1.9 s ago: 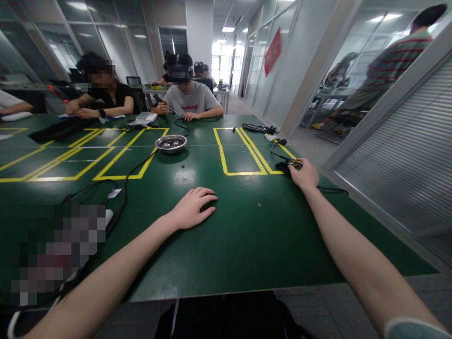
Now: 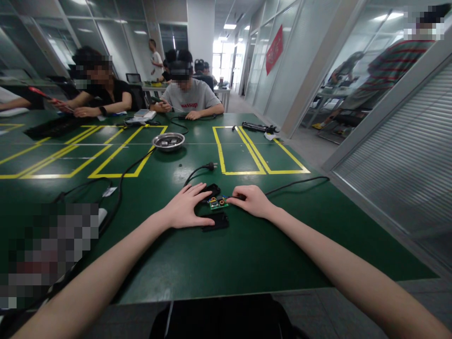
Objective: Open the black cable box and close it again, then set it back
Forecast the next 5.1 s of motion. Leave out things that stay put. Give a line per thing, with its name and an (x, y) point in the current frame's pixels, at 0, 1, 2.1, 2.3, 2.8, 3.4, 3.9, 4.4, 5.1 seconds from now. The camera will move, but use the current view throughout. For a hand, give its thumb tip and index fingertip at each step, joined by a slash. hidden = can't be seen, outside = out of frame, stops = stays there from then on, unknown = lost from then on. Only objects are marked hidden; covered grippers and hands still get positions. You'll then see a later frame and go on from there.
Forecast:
black cable box base: (215, 222) (214, 218) (216, 220) (216, 220) (216, 220) (216, 220) (216, 214) (216, 213) (214, 207)
circuit board with black power cable: (218, 202) (211, 204) (212, 203) (212, 203) (217, 204) (214, 215) (216, 210) (216, 209) (214, 204)
left hand: (212, 224)/(213, 192) (210, 210)/(208, 197) (201, 207)/(198, 205) (200, 207)/(198, 205) (203, 206)/(197, 209) (202, 220)/(198, 218) (206, 214)/(200, 213) (203, 212)/(202, 213) (206, 210)/(206, 189)
right hand: (224, 200)/(236, 203) (220, 205)/(232, 206) (220, 202)/(220, 198) (220, 203)/(220, 201) (231, 197)/(233, 206) (224, 208)/(232, 216) (226, 202)/(234, 211) (225, 201)/(235, 210) (224, 194)/(215, 189)

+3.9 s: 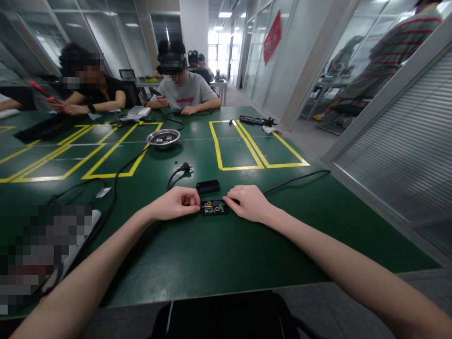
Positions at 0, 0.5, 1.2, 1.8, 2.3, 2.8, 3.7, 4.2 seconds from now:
black cable box lid: (208, 186) (208, 186) (208, 187) (215, 199) stops
left hand: (203, 211)/(197, 210) (200, 210)/(199, 210) (204, 207)/(204, 186) (207, 208)/(213, 194) (209, 210)/(212, 196) (212, 206)/(213, 195) (211, 204)/(205, 201) (212, 205)/(212, 199)
right hand: (224, 198)/(232, 207) (223, 197)/(233, 206) (222, 190)/(213, 185) (220, 203)/(215, 195) (220, 209)/(219, 201) (218, 206)/(211, 195) stops

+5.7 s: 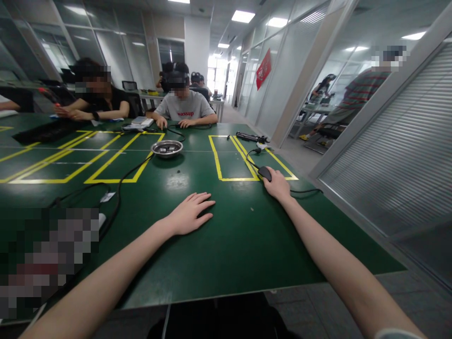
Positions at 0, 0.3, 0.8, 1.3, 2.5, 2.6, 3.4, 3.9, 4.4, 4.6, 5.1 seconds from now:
black cable box lid: (265, 173) (277, 171) (281, 170) (280, 171) (286, 172) (286, 172) hidden hidden (212, 200) (208, 192) (207, 192)
black cable box base: (264, 177) (276, 174) (280, 174) (278, 173) (278, 174) (278, 175) (248, 194) (219, 212) (217, 225) (215, 221) (215, 221)
circuit board with black power cable: hidden hidden hidden hidden (279, 173) (279, 173) (248, 190) (220, 205) (225, 205) (230, 197) (207, 208)
right hand: (264, 177)/(266, 168) (274, 175)/(279, 167) (277, 174)/(284, 167) (280, 171)/(283, 170) (280, 170)/(289, 164) (279, 171)/(288, 165) unknown

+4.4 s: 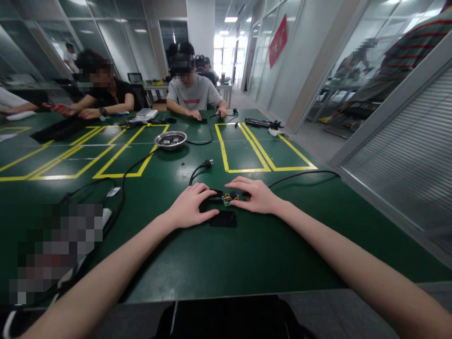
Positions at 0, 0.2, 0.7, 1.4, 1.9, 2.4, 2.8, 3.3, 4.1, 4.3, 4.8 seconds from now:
black cable box lid: (215, 195) (212, 186) stops
black cable box base: (223, 219) (221, 215) (222, 215) (215, 217) (213, 216) (212, 214) (212, 214) (212, 214) (212, 214) (213, 214) (213, 210)
circuit board with black power cable: (232, 199) (237, 190) (212, 202) (211, 200) (211, 200) (211, 199) (210, 198) (210, 207) (212, 211) (212, 211) (212, 207)
left hand: (217, 212)/(216, 196) (217, 208)/(215, 190) (216, 211)/(217, 190) (209, 214)/(214, 191) (206, 211)/(215, 191) (205, 208)/(213, 191) (195, 195)/(192, 197) (192, 208)/(191, 203) (194, 214)/(192, 211) (194, 216)/(190, 213) (193, 198)/(193, 197)
right hand: (230, 204)/(223, 189) (246, 198)/(242, 184) (235, 201)/(240, 200) (233, 202)/(238, 200) (231, 201)/(237, 199) (232, 198)/(236, 198) (232, 198)/(236, 199) (234, 206)/(239, 204) (229, 205)/(246, 206) (229, 212)/(246, 209) (228, 200)/(227, 195)

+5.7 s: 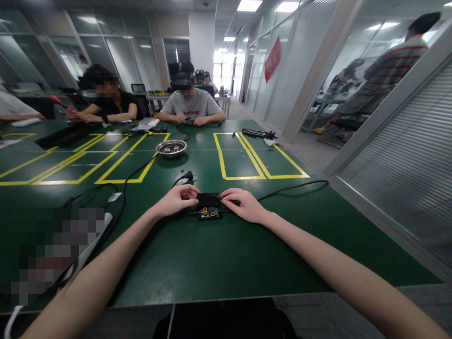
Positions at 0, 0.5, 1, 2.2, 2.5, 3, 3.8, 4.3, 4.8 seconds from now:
black cable box lid: (208, 200) (210, 204) (210, 209) (210, 210) (211, 209) (213, 210) (216, 206) stops
left hand: (198, 203)/(200, 197) (195, 202)/(199, 198) (198, 209)/(199, 200) (198, 217)/(202, 209) (197, 217)/(201, 210) (198, 215)/(204, 209) (214, 215)/(211, 210) (215, 209)/(211, 211) (213, 214)/(208, 205)
right hand: (222, 202)/(220, 207) (223, 203)/(223, 211) (223, 213)/(224, 213) (223, 210)/(223, 210) (223, 210)/(223, 211) (219, 218)/(213, 213) (218, 214)/(215, 208) stops

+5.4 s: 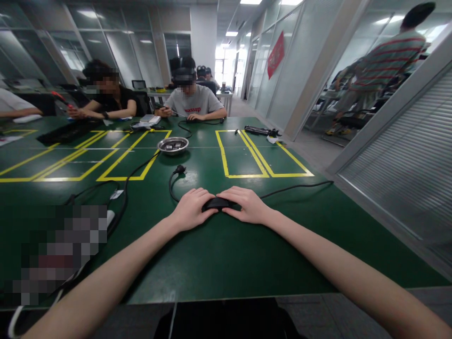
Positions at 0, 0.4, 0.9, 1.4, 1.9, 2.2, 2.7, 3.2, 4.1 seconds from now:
black cable box lid: (218, 202) (220, 205) (249, 166) (279, 164) (293, 163) (299, 161) (296, 165) (302, 164) (288, 170)
black cable box base: (218, 208) (220, 210) (247, 170) (279, 167) (291, 166) (298, 165) (292, 169) (291, 172) (297, 172)
right hand: (222, 209)/(214, 200) (223, 213)/(211, 201) (252, 169)/(249, 161) (279, 165)/(282, 161) (291, 164)/(296, 158) (293, 164)/(300, 158) (289, 168)/(295, 163) (304, 160)/(302, 162) (293, 169)/(304, 161)

